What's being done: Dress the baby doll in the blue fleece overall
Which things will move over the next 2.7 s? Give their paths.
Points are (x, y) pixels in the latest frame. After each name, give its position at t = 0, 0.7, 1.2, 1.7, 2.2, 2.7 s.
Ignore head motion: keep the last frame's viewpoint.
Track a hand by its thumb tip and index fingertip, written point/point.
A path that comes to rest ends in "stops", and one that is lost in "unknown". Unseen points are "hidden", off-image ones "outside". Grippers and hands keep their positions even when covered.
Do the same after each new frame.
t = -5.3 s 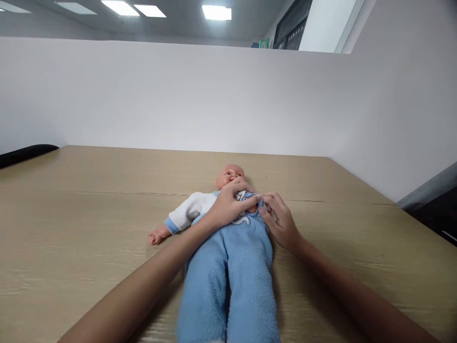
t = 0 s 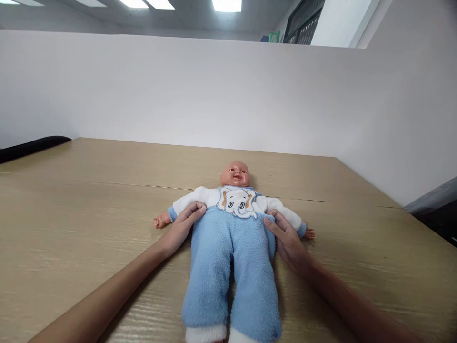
left hand: (206, 208)/(204, 215) (206, 208)/(208, 203) (206, 208)/(208, 203) (208, 208)/(208, 200) (279, 231)/(281, 203) (272, 213)/(272, 199)
right hand: (265, 218)/(266, 221) (267, 218)/(265, 221) (266, 220)/(263, 223) (283, 224)/(287, 207) (287, 224)/(294, 207) (297, 209)/(283, 208)

